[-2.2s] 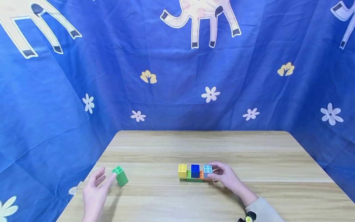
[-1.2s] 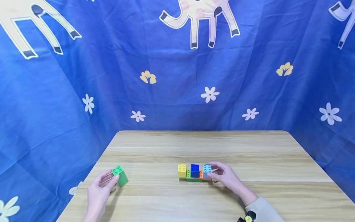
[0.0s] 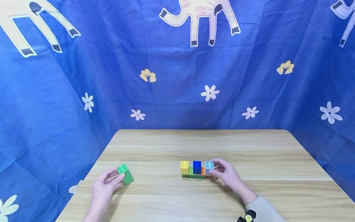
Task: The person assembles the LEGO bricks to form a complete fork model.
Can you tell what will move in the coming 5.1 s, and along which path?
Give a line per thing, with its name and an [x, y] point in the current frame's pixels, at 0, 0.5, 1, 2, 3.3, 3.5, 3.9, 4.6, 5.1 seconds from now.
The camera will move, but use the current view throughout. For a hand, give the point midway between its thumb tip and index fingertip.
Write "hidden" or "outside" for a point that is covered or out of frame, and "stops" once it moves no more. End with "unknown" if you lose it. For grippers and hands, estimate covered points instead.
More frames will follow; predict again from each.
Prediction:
green LEGO brick stack: [126, 175] [137, 173] [150, 173] [177, 176] [201, 179] stops
multicolored LEGO fork head: [197, 170] [198, 168] [200, 167] [202, 165] stops
left hand: [111, 171] [122, 169] [136, 170] [165, 172] [189, 176] [190, 176] [190, 177] [182, 172] [174, 162]
right hand: [201, 167] [202, 166] [204, 164] [206, 162] [205, 160] stops

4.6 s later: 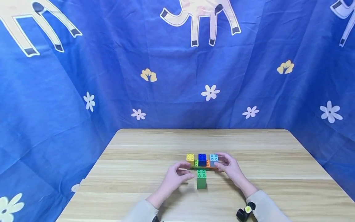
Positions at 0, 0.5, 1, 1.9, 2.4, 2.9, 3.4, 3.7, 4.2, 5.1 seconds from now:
multicolored LEGO fork head: [202, 162] [202, 162] [202, 161] [202, 162] [201, 159] [201, 156] [200, 154] [199, 155] [200, 159] [201, 165]
left hand: [183, 171] [174, 161] [176, 158] [177, 159] [176, 156] [175, 152] [173, 149] [172, 149] [172, 153] [173, 159]
right hand: [206, 160] [207, 158] [207, 158] [208, 159] [207, 155] [209, 152] [209, 150] [208, 149] [210, 154] [211, 160]

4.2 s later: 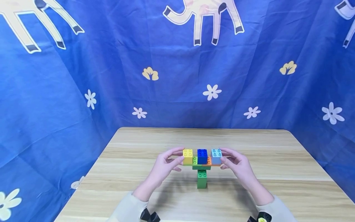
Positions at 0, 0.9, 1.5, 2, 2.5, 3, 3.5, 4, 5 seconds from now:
multicolored LEGO fork head: [202, 159] [203, 165] stops
left hand: [174, 153] [175, 159] stops
right hand: [212, 154] [213, 161] [213, 162] stops

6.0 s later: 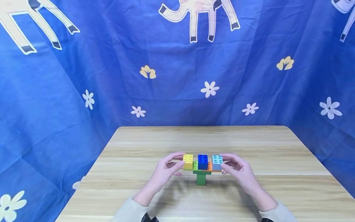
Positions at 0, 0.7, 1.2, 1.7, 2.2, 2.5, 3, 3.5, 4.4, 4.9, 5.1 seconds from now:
multicolored LEGO fork head: [202, 165] [202, 162] [202, 162] [202, 163] [202, 164] [202, 164] [201, 163] [202, 163] [201, 161] [201, 155] [200, 153]
left hand: [175, 159] [175, 155] [175, 156] [174, 157] [174, 157] [174, 158] [174, 158] [174, 158] [174, 155] [174, 149] [173, 146]
right hand: [213, 162] [211, 158] [212, 160] [212, 161] [212, 162] [212, 162] [212, 161] [211, 161] [211, 157] [210, 150] [209, 149]

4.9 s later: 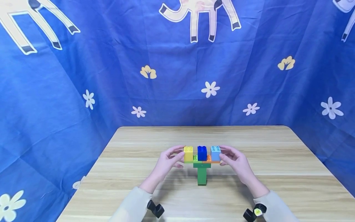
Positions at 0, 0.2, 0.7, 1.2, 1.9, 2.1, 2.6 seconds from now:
right hand: [211, 152] [210, 150] [208, 148] [207, 150] [207, 154] [206, 155] [205, 157]

